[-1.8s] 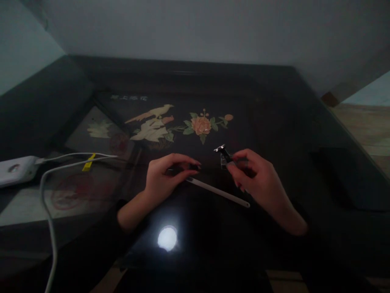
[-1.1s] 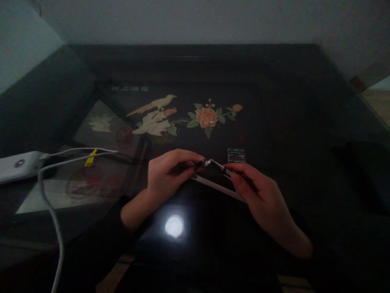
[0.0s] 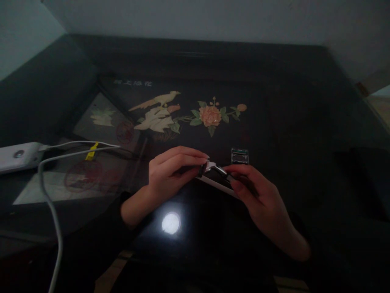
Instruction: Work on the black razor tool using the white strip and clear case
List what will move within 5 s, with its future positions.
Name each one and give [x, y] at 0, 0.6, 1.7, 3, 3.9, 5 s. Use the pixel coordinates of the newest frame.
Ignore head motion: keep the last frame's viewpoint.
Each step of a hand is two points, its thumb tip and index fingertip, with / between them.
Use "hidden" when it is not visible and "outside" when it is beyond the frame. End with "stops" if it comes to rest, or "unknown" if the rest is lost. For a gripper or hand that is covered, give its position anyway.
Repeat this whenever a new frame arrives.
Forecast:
razor blade cartridge: [203, 169] [202, 171] [203, 173] [209, 167] stops
left hand: [203, 167]/[208, 166] [203, 168]/[208, 169] [204, 170]/[212, 170] [215, 183]/[215, 158] [214, 181]/[214, 156] [215, 184]/[216, 157]

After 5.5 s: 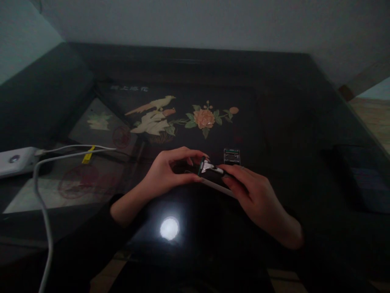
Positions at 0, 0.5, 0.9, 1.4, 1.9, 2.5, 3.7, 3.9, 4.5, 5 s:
black and silver razor handle: [223, 173] [225, 172] [228, 173] [229, 177] [228, 177] [227, 173] [225, 174] [226, 174] [271, 153] [260, 161]
razor blade cartridge: [201, 166] [203, 162] [204, 165] [204, 164] [204, 168] [205, 167] [205, 166] [206, 164] [261, 126] [252, 143]
left hand: [205, 181]/[207, 159] [207, 179]/[208, 153] [208, 180]/[208, 155] [207, 180]/[207, 152] [207, 186]/[208, 155] [203, 168]/[205, 168] [211, 178]/[203, 172] [208, 174]/[206, 166] [203, 172]/[209, 172] [206, 176]/[213, 178]
right hand: [225, 178]/[212, 170] [224, 179]/[211, 171] [227, 179]/[214, 171] [227, 183]/[213, 173] [227, 184]/[213, 175] [228, 179]/[217, 169] [227, 178]/[215, 166] [228, 178]/[216, 167] [269, 145]/[265, 139] [259, 155]/[260, 149]

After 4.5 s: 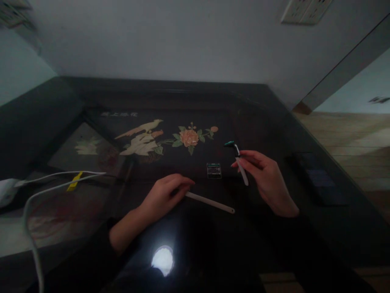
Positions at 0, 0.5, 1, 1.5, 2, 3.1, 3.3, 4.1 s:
black and silver razor handle: [239, 164] [235, 172] [233, 173] [234, 173] [236, 178] hidden hidden hidden
slim white strip tool: [207, 201] [207, 201] [207, 201] [204, 195] [199, 189] [197, 186] stops
razor blade cartridge: [229, 144] [227, 157] [226, 157] [226, 156] hidden hidden hidden hidden
left hand: [187, 186]/[193, 185] [190, 190]/[197, 190] [194, 197]/[198, 191] [198, 199]/[208, 196] [193, 185]/[198, 184] [213, 171]/[213, 165] [214, 175]/[211, 164] [215, 176]/[212, 166]
right hand: [236, 159]/[235, 154] [234, 167]/[235, 162] [233, 168]/[231, 165] [232, 167]/[231, 165] [228, 164]/[225, 166] [220, 167]/[216, 166] [220, 167]/[215, 165] [217, 167]/[215, 167]

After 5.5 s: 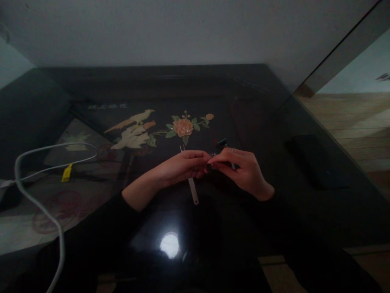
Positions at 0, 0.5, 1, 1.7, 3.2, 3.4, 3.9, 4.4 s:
razor blade cartridge: [209, 162] [209, 150] [209, 154] stops
left hand: [212, 161]/[210, 164] [204, 148]/[200, 151] [207, 152]/[204, 153] [201, 159]/[205, 159] [204, 169]/[206, 162] stops
right hand: [212, 164]/[208, 166] [218, 149]/[212, 150] [214, 154]/[214, 157] [214, 157]/[213, 160] [214, 160]/[208, 161] [215, 161]/[208, 160] [216, 162]/[212, 163] [216, 163]/[212, 162]

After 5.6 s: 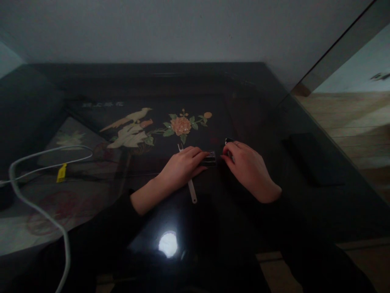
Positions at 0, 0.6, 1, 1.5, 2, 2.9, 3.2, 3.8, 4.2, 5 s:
black and silver razor handle: [229, 154] [235, 161] [234, 160] [233, 151] [245, 149] [242, 158] [231, 161] stops
slim white strip tool: [188, 175] [188, 175] [188, 175] [188, 175] [188, 175] [188, 175] [188, 175] [188, 173] [197, 171] [215, 164]
clear plastic cartridge case: [208, 159] [210, 158] [212, 159] [223, 162] [237, 158] hidden hidden hidden hidden [248, 158]
razor blade cartridge: hidden hidden hidden hidden hidden [239, 138] [228, 143] stops
left hand: [204, 167]/[208, 156] [205, 167]/[209, 154] [206, 168]/[211, 157] [217, 172]/[221, 160] [231, 167]/[234, 156] [227, 156]/[229, 146] [215, 149]/[213, 145] [194, 177]/[192, 172] [201, 175]/[199, 175] [216, 166]/[216, 167]
right hand: [224, 155]/[223, 155] [232, 156]/[233, 153] [237, 153]/[234, 150] [236, 152]/[232, 148] [249, 150]/[245, 147] [242, 153]/[240, 150] [230, 158]/[228, 157] [228, 157]/[229, 156] [229, 154]/[230, 154] [242, 149]/[242, 149]

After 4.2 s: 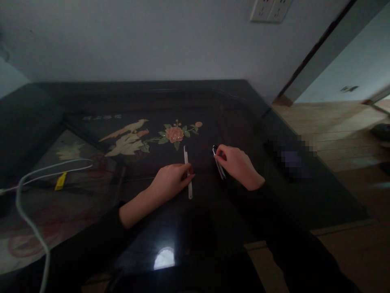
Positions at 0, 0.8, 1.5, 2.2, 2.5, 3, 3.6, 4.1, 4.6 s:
slim white strip tool: [188, 173] [204, 165] [203, 165] [207, 161] stops
clear plastic cartridge case: hidden [231, 159] [231, 157] [236, 155] [239, 153] stops
left hand: [192, 175]/[190, 176] [205, 167]/[205, 168] [206, 170]/[205, 168] [209, 166]/[208, 163] stops
right hand: [216, 156]/[217, 156] [227, 151]/[227, 151] [227, 160]/[227, 154] [221, 154]/[222, 152] [217, 161]/[216, 156] stops

